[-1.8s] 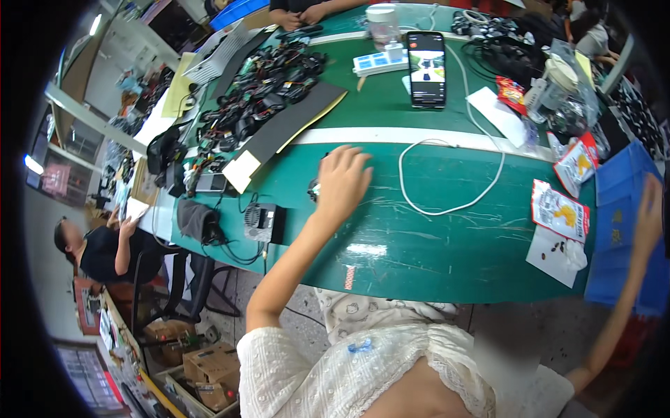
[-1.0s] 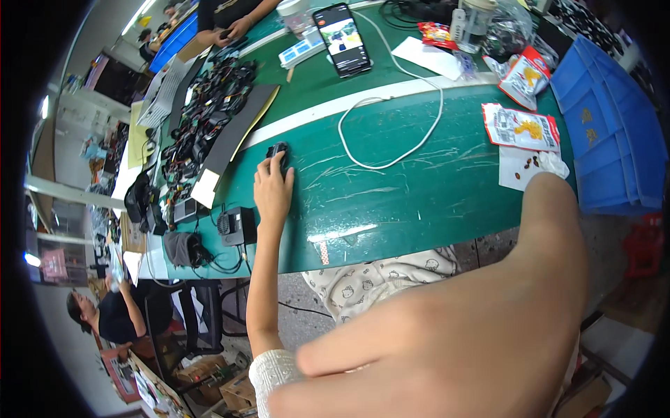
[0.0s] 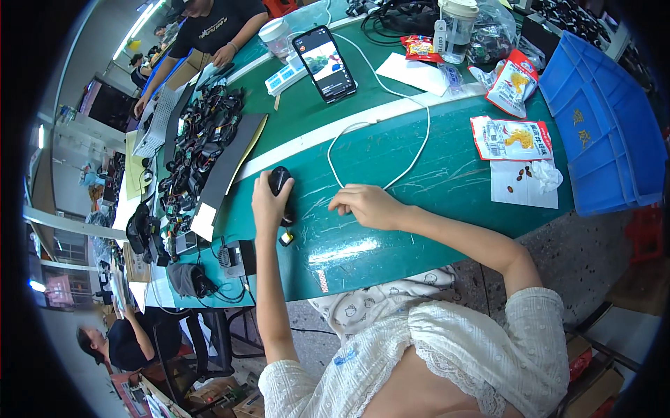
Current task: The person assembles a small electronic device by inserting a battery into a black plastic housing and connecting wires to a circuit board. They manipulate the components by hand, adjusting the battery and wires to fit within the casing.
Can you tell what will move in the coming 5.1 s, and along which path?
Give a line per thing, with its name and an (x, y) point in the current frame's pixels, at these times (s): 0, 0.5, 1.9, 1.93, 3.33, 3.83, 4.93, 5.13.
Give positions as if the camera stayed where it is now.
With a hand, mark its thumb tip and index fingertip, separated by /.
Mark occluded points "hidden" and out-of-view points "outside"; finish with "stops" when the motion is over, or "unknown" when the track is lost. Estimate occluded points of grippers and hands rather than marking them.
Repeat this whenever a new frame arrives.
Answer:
black plastic housing half with green circuit board: (286, 212) (329, 180) (363, 170) (362, 171) (340, 167) (342, 168) (352, 172) (351, 172)
black plastic housing cover: (280, 182) (303, 156) (354, 163) (352, 164) (358, 171) (367, 161) (372, 173) (370, 174)
small silver battery with yellow tape: (287, 238) (338, 215) hidden hidden (371, 154) (368, 142) (351, 156) (349, 158)
left hand: (291, 180)/(273, 174) (312, 151)/(297, 150) (342, 164)/(342, 149) (347, 168)/(343, 148) (349, 181)/(338, 146) (352, 181)/(342, 146) (359, 187)/(353, 149) (359, 186)/(352, 150)
right hand: (348, 208)/(337, 209) (336, 207)/(333, 190) (373, 138)/(357, 145) (371, 140)/(355, 147) (366, 159)/(358, 151) (375, 148)/(369, 138) (367, 157)/(365, 151) (367, 160)/(365, 155)

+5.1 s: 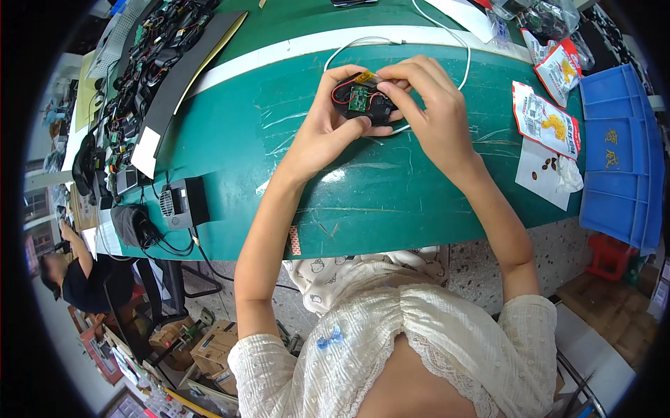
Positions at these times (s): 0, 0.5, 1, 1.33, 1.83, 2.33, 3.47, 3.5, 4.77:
black plastic housing half with green circuit board: (358, 99) (358, 101) (357, 98) (314, 117) (290, 165) stops
black plastic housing cover: (383, 108) (379, 112) (379, 111) (343, 138) (321, 196) stops
small silver battery with yellow tape: (368, 78) (367, 85) (388, 81) (396, 103) (336, 151) (339, 141) (340, 135) stops
black foam sheet with yellow backing: (180, 82) (180, 82) (180, 82) (180, 82) (180, 82) (190, 79) (213, 74) stops
left hand: (366, 122)/(365, 69) (369, 124)/(366, 74) (362, 112)/(360, 66) (300, 108)/(314, 84) (273, 158)/(263, 145) (148, 134)/(142, 125) (181, 135)/(175, 123) (183, 137)/(175, 124) (184, 139)/(178, 136)
right hand: (388, 88)/(387, 81) (384, 96)/(380, 83) (394, 90)/(395, 77) (396, 110)/(398, 98) (346, 155)/(339, 143) (347, 145)/(341, 134) (349, 140)/(343, 128) unknown

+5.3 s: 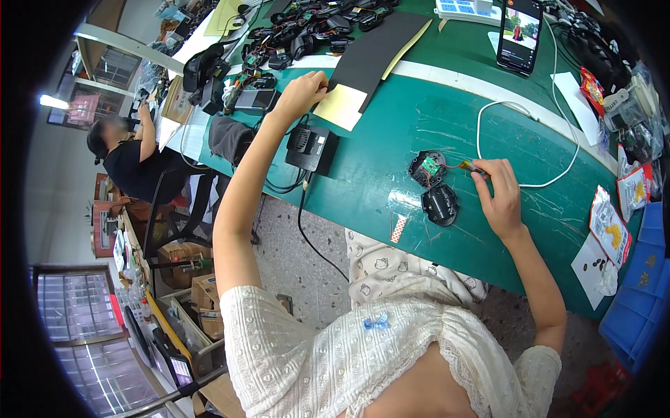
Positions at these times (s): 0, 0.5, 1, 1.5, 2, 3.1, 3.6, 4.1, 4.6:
black foam sheet with yellow backing: (374, 62) (370, 51) (373, 51) (389, 71) stops
small black foam strip: hidden hidden (319, 78) (318, 60) (495, 78) (462, 124) (476, 160) (478, 175) (479, 178)
left hand: (324, 90)/(321, 86) (317, 85)/(311, 83) (316, 80)/(309, 79) (313, 67)/(304, 59) (485, 78)/(491, 62) (452, 121)/(456, 106) (461, 147)/(459, 129) (461, 157)/(469, 138) (463, 171)/(467, 156)

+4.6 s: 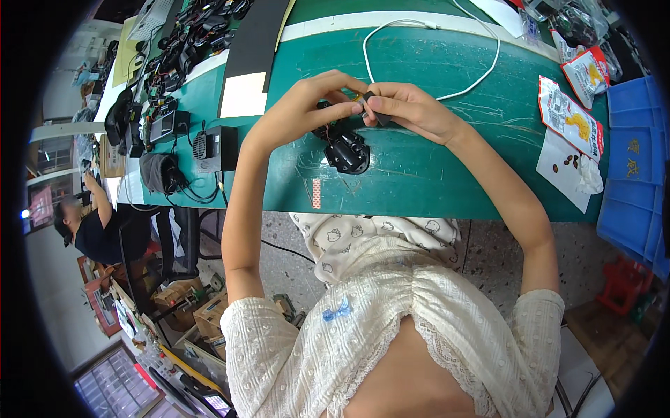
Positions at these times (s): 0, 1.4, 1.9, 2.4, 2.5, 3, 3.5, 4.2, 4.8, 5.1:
small silver battery with yellow tape: (359, 100) (373, 83) (378, 86) (377, 88) (379, 88) (379, 90) stops
small black foam strip: (377, 109) (386, 91) (390, 90) (389, 90) (390, 90) (389, 92) (393, 98) (394, 100) (397, 106) (397, 108)
left hand: (357, 109)/(360, 92) (375, 92)/(376, 75) (379, 99)/(384, 76) (379, 100)/(385, 76) (380, 101)/(385, 77) (381, 102)/(386, 78) (381, 103)/(386, 76) (382, 105)/(387, 79) stops
right hand: (370, 100)/(364, 114) (382, 89)/(385, 90) (387, 90)/(393, 92) (388, 92)/(394, 93) (388, 92)/(395, 94) (385, 94)/(392, 93) (386, 93)/(390, 95) (388, 93)/(396, 99) (388, 94)/(393, 99) (386, 96)/(392, 103)

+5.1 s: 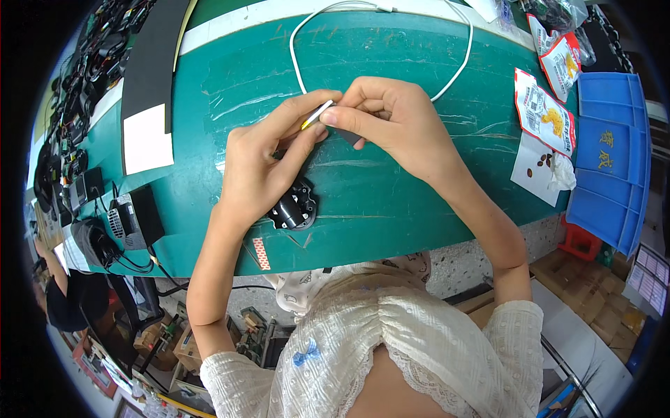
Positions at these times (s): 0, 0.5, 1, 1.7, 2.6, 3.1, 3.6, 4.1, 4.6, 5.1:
small silver battery with yellow tape: (317, 114) (318, 105) (320, 102) (316, 104) (309, 98) (301, 111) (300, 112) (297, 112) (308, 117) (310, 115)
small black foam strip: (345, 132) (336, 120) (333, 109) (335, 116) (322, 103) (314, 116) (310, 113) (306, 113) (312, 121) (316, 120)
left hand: (316, 129)/(327, 97) (319, 125)/(327, 83) (319, 119)/(323, 85) (312, 120)/(319, 86) (299, 106)/(312, 96) (289, 105)/(312, 108) (276, 95)/(309, 110) (273, 94)/(306, 108) (290, 106)/(325, 103) (317, 134)/(299, 64)
right hand: (329, 118)/(336, 124) (327, 110)/(330, 114) (336, 113)/(331, 114) (329, 110)/(325, 115) (327, 122)/(337, 119) (320, 135)/(327, 130) (320, 128)/(333, 132) (318, 126)/(330, 128) (320, 138)/(334, 132) (326, 134)/(332, 120)

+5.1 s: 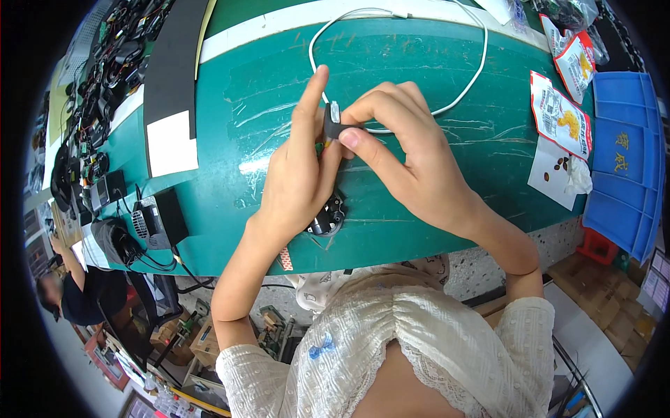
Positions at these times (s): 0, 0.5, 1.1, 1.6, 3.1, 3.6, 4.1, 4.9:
small silver battery with yellow tape: (331, 123) (332, 120) (323, 117) (331, 125) (319, 127) (321, 130) (293, 126) (332, 138)
small black foam strip: (336, 129) (337, 131) (325, 122) (333, 138) (321, 129) (323, 131) (291, 133) (327, 144)
left hand: (338, 141)/(318, 75) (323, 138)/(323, 94) (321, 132)/(308, 97) (329, 139)/(324, 108) (325, 132)/(338, 140) (325, 139)/(342, 137) (302, 135)/(328, 133) (335, 154)/(337, 126)
right hand: (346, 143)/(352, 130) (345, 143)/(335, 143) (347, 140)/(345, 133) (341, 159)/(354, 156) (340, 145)/(353, 153) (345, 146)/(362, 156) (356, 127)/(347, 108) (337, 158)/(339, 122)

